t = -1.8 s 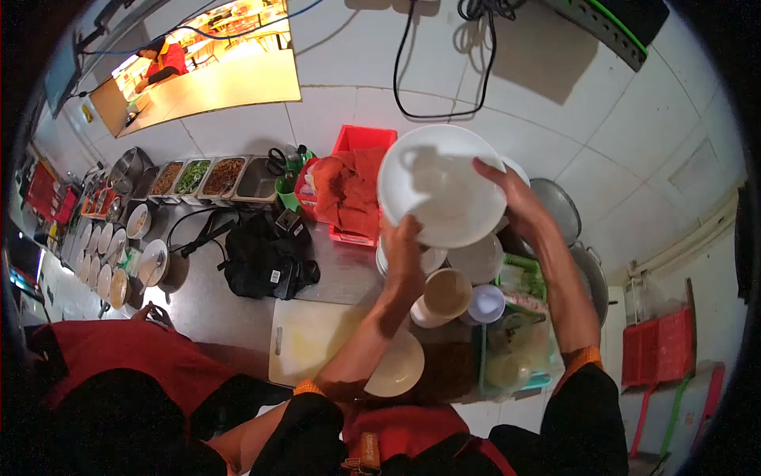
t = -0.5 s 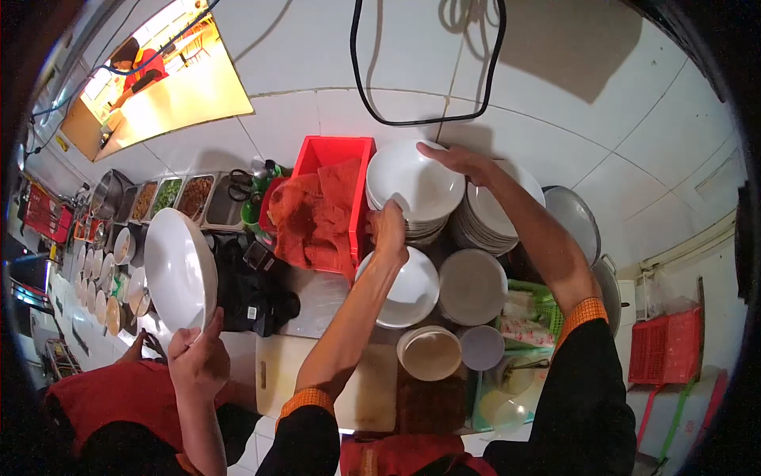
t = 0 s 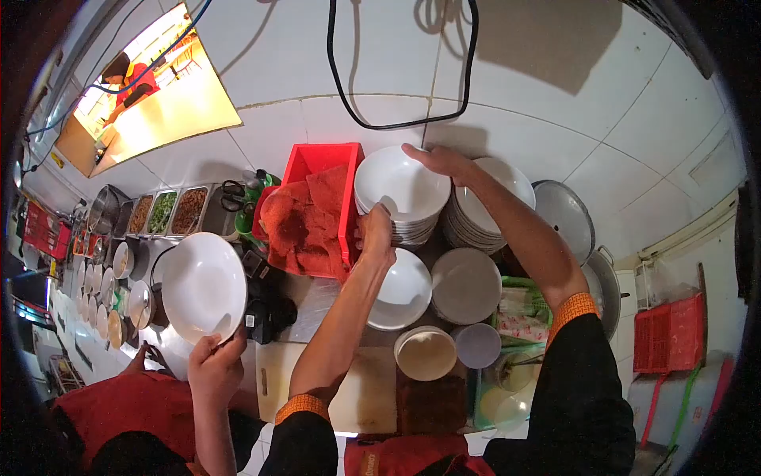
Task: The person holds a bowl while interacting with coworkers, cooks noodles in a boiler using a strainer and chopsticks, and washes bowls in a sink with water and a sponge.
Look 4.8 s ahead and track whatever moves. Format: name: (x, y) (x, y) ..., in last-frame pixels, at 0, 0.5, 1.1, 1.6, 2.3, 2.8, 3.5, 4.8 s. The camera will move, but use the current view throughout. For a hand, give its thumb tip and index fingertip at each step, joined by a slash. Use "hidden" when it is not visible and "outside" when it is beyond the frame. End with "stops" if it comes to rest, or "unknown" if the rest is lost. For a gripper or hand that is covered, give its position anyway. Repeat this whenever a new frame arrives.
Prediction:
white ceramic bowl: (203, 287) (203, 287) (203, 287) (203, 287) (203, 287) (203, 287) (265, 303) (402, 322)
left hand: (385, 204)/(384, 205) (393, 222)/(394, 218) (340, 393)/(352, 407) (322, 393)/(333, 399) (323, 396)/(334, 400) (262, 399)/(293, 402) (252, 420)/(272, 404) outside
right hand: (404, 144)/(415, 163) (420, 137)/(425, 142) (323, 428)/(318, 420) (287, 395)/(285, 377) (327, 403)/(327, 397) (291, 390)/(280, 376) (275, 399)/(267, 389) (387, 469)/(385, 455)

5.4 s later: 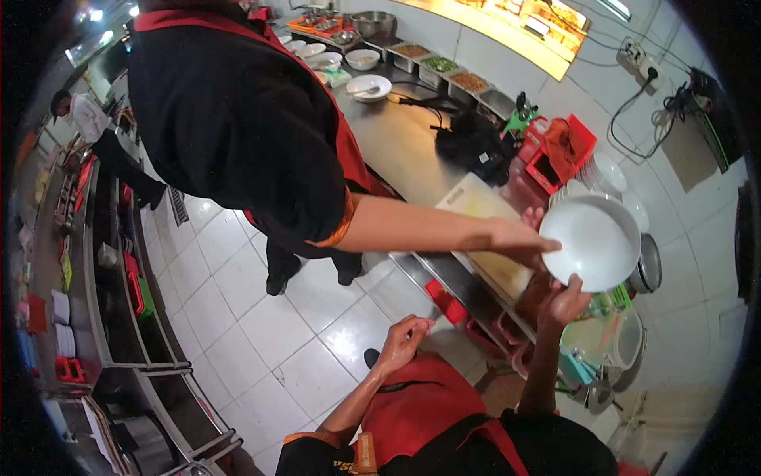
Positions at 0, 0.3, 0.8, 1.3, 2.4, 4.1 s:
white ceramic bowl: (590, 243) (550, 258) (363, 337) (207, 366) (108, 264) (117, 129)
left hand: (425, 324)/(431, 325) (414, 338)/(419, 334) (345, 359)/(337, 343) (213, 381)/(217, 372) (112, 278)/(117, 277) (112, 144)/(114, 142)
right hand: (574, 273)/(578, 261) (554, 285)/(557, 271) (410, 343)/(402, 332) (241, 371)/(236, 352) (119, 256)/(125, 253) (140, 153)/(145, 155)

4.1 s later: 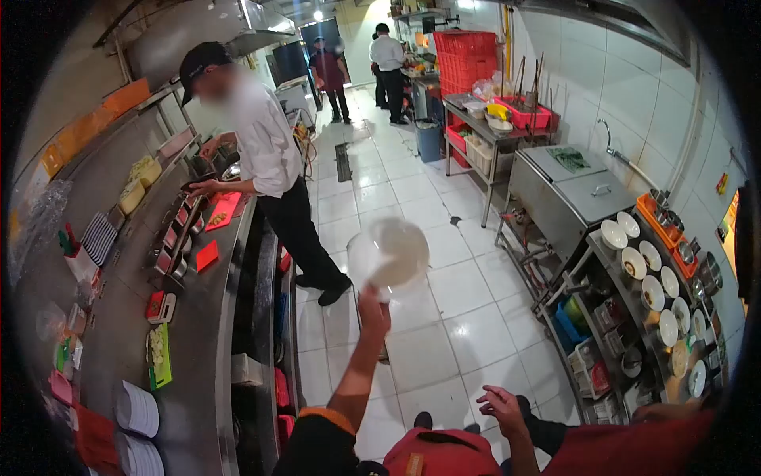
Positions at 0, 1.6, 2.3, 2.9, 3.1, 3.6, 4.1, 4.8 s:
white ceramic bowl: (389, 257) (390, 364) (405, 367) (438, 366) (442, 367) (450, 371) (456, 373) (476, 387)
left hand: (371, 290)/(376, 287) (382, 383)/(381, 374) (395, 385)/(400, 377) (413, 378)/(419, 375) (420, 376)/(427, 371) (431, 383)/(429, 375) (435, 385)/(433, 374) (456, 398)/(463, 389)
right hand: (490, 394)/(485, 389) (672, 445)/(623, 474) (460, 368)/(434, 364) (469, 379)/(472, 372) (471, 388)/(474, 379) (475, 395)/(480, 389) (479, 399)/(482, 393) (499, 406)/(496, 389)

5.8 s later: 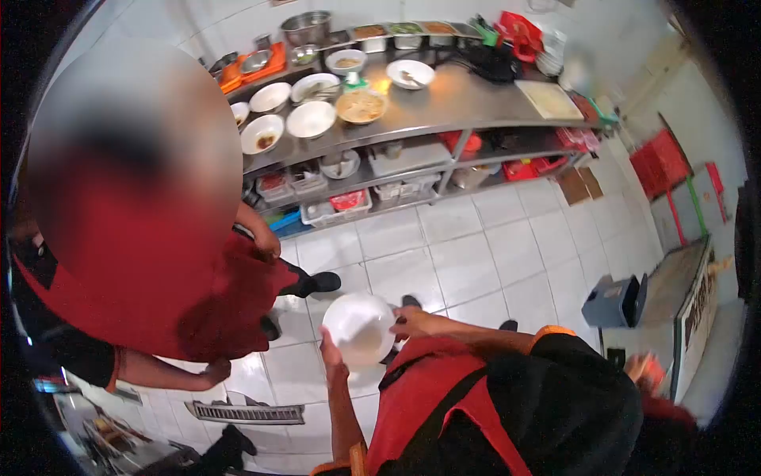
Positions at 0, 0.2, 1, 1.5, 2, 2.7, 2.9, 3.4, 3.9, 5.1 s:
white ceramic bowl: (359, 328) (408, 285) (490, 201) (496, 184) (498, 173) (461, 182) (477, 182) (505, 175) (500, 179) (500, 183)
left hand: (320, 328)/(337, 322) (373, 273)/(387, 277) (465, 176)/(477, 187) (478, 156)/(487, 168) (482, 156)/(489, 169) (460, 169)/(452, 178) (476, 168)/(466, 178) (498, 165)/(491, 173) (491, 170)/(485, 179) (490, 174)/(484, 184)
right hand: (392, 330)/(388, 322) (440, 292)/(434, 287) (507, 209)/(505, 216) (515, 200)/(511, 201) (517, 176)/(514, 183) (522, 222)/(516, 230) (519, 196)/(511, 204) (528, 182)/(519, 187) (528, 183)/(518, 188) (525, 189)/(518, 192)

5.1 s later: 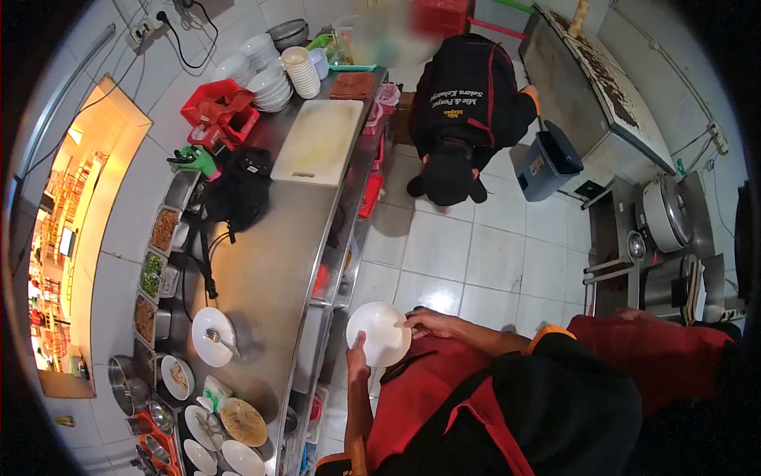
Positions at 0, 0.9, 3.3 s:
left hand: (362, 332)/(366, 333) (340, 323)/(360, 314) unknown

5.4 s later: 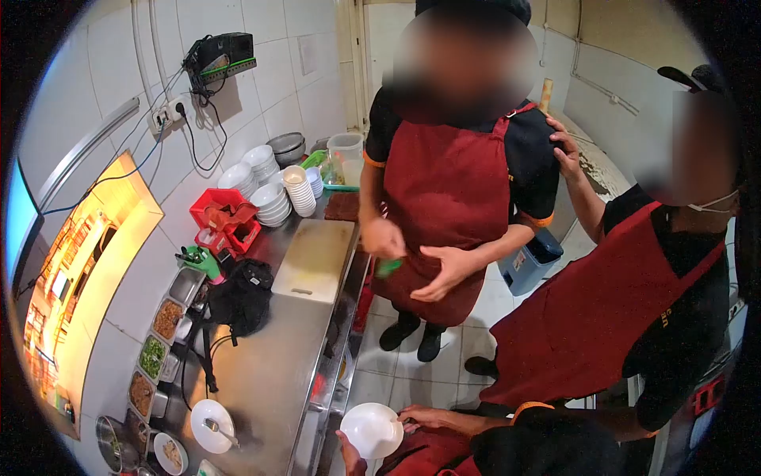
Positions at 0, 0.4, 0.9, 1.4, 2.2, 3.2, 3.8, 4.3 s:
white ceramic bowl: (371, 430) (372, 430) (372, 429) (372, 430) (373, 431) (373, 430) (348, 437) (320, 440)
left hand: (336, 432)/(354, 425) (337, 432)/(354, 426) (337, 431)/(354, 424) (338, 433)/(354, 423) (339, 432)/(357, 422) (338, 432)/(355, 424) (312, 443)/(328, 431) (284, 452)/(300, 437)
right hand: (397, 418)/(396, 420) (398, 418)/(395, 419) (398, 417)/(395, 420) (399, 418)/(394, 420) (400, 418)/(395, 420) (400, 418)/(397, 421) (396, 418)/(392, 420) (382, 402)/(378, 402)

